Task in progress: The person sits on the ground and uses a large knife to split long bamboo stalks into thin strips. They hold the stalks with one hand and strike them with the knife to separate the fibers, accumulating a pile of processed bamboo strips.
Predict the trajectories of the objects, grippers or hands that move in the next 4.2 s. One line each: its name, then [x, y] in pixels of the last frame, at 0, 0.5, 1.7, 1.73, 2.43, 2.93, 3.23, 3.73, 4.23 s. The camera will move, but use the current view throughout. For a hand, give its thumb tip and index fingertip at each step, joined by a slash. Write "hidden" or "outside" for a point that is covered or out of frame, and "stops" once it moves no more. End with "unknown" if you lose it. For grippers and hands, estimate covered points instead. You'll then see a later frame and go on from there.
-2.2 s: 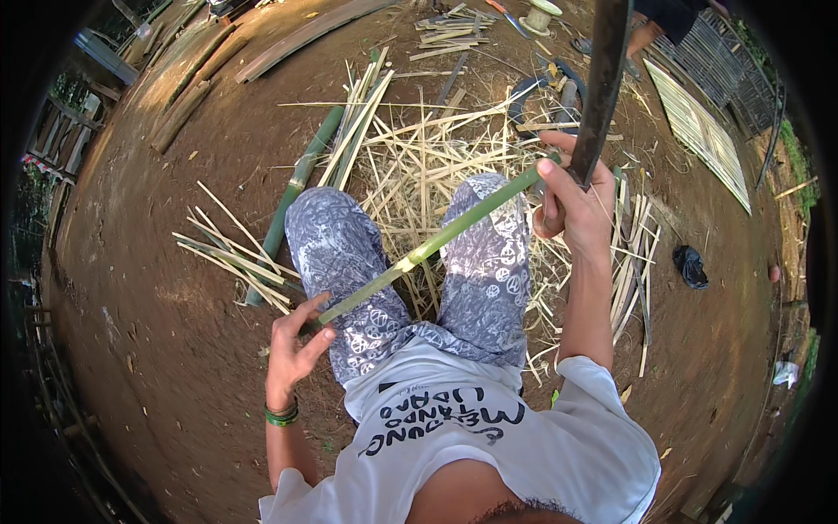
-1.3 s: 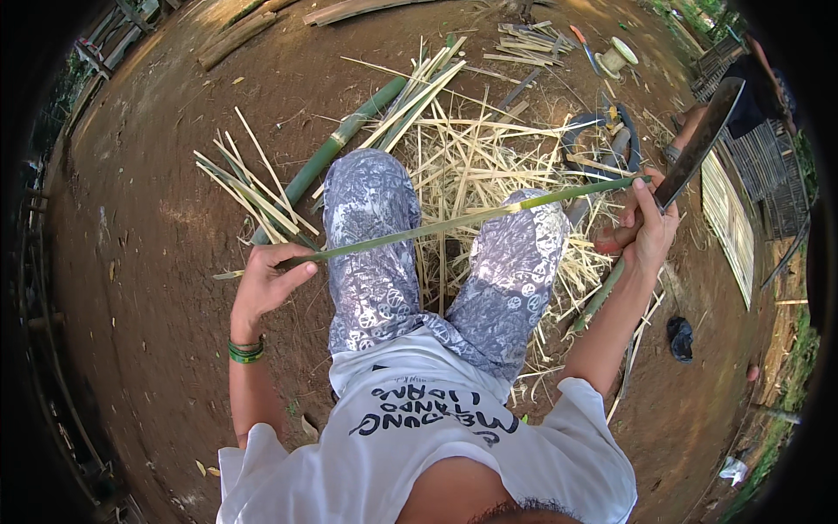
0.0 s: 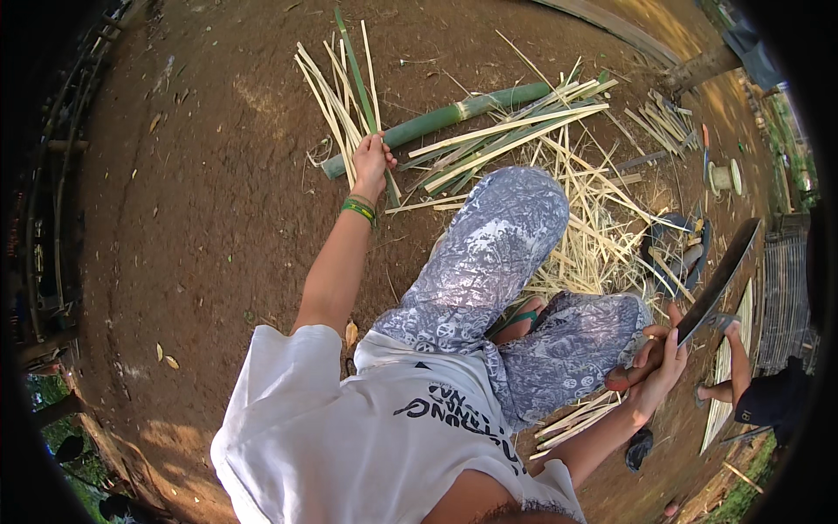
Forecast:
green-skinned bamboo strip: [368, 111] [365, 125] [373, 107] [374, 107] [386, 116] [391, 122] [392, 120] [389, 120] [387, 111]
pale bamboo strip: [372, 84] [372, 84] [372, 84] [372, 84] [372, 84] [393, 105] stops
left hand: [377, 137]/[386, 135] [374, 156]/[377, 156] [378, 115]/[381, 117] [378, 115]/[381, 116] [406, 141]/[402, 139] [413, 157]/[411, 154] [412, 162]/[406, 157] [404, 158]/[410, 158] [401, 145]/[406, 146]

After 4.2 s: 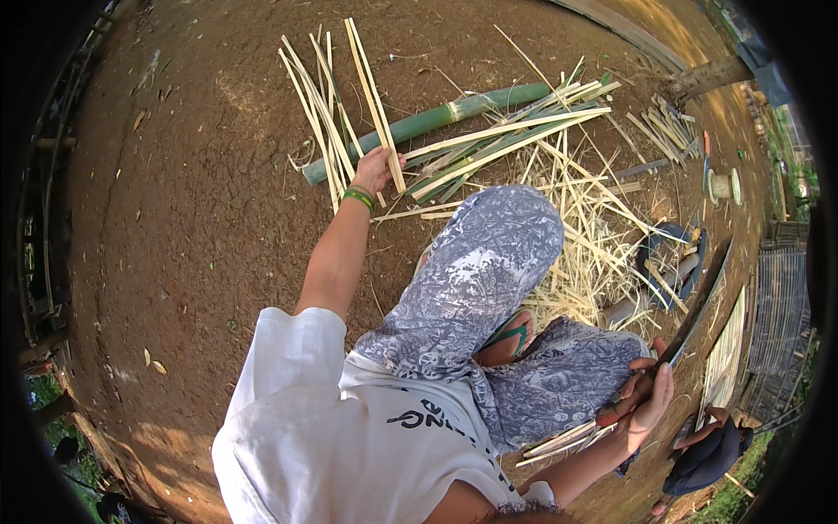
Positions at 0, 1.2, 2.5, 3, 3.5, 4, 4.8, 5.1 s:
large machete with wooden handle: [686, 329] hidden [685, 329] [685, 329] [686, 327] [680, 330] [658, 321] [674, 353]
green-skinned bamboo strip: [373, 111] [375, 109] [374, 108] [375, 110] [376, 111] [358, 82] [653, 176] [669, 199]
pale bamboo strip: [378, 105] [381, 104] [382, 105] [383, 107] [384, 107] [400, 100] stops
left hand: [387, 148]/[393, 149] [398, 156]/[401, 153] [403, 166]/[410, 165] [403, 168]/[411, 169] [404, 169]/[412, 170] [368, 161]/[373, 156] [515, 289]/[541, 284] [543, 305]/[568, 297]

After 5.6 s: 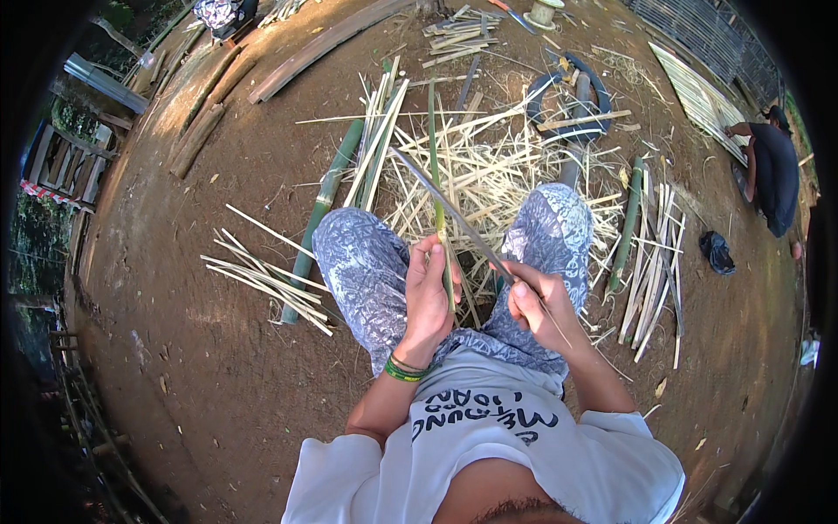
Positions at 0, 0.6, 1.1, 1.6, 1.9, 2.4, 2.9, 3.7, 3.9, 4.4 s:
large machete with wooden handle: [465, 229] [413, 334] [407, 322] [421, 294] [434, 272] [434, 268] [501, 165] [450, 242] [440, 247] [475, 173]
green-skinned bamboo strip: [437, 196] [445, 210] [452, 203] [466, 205] [478, 212] [480, 198] [504, 199] [476, 172] [471, 176] [485, 177]
left hand: [437, 247]/[443, 239] [440, 249]/[446, 240] [444, 257]/[456, 246] [455, 279]/[460, 265] [473, 295]/[479, 279] [476, 298]/[481, 277] [488, 316]/[492, 299] [476, 295]/[480, 278] [471, 298]/[475, 274] [481, 304]/[486, 284]
right hand: [507, 286]/[499, 264] [472, 358]/[478, 290] [473, 352]/[478, 284] [480, 335]/[487, 263] [494, 319]/[495, 246] [495, 315]/[504, 235] [514, 243]/[511, 184] [500, 292]/[495, 210] [493, 298]/[490, 210] [508, 251]/[490, 175]

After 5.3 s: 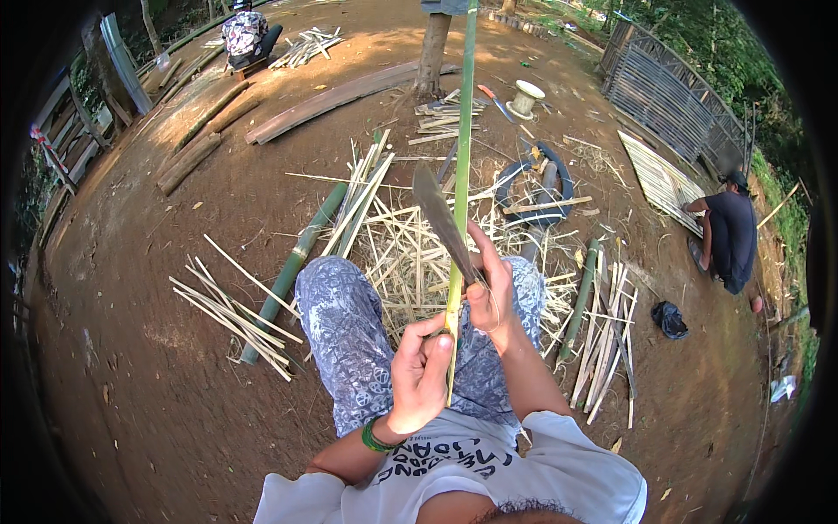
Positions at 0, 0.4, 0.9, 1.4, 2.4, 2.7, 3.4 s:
large machete with wooden handle: [448, 233] [453, 215] [495, 113] [484, 131] [572, 69] [556, 70] [503, 98]
green-skinned bamboo strip: [461, 203] [467, 205] [479, 192] [476, 191] [487, 204] [487, 174] [479, 134]
left hand: [444, 338]/[443, 317] [440, 362]/[441, 342] [430, 388]/[428, 367] [429, 384]/[427, 363] [408, 404]/[406, 385] [405, 383]/[400, 361] [443, 249]/[451, 232]
right hand: [472, 288]/[470, 217] [473, 268]/[474, 200] [497, 179]/[488, 139] [497, 197]/[489, 150] [568, 116]/[514, 96] [500, 130]/[488, 119] [497, 168]/[464, 144]

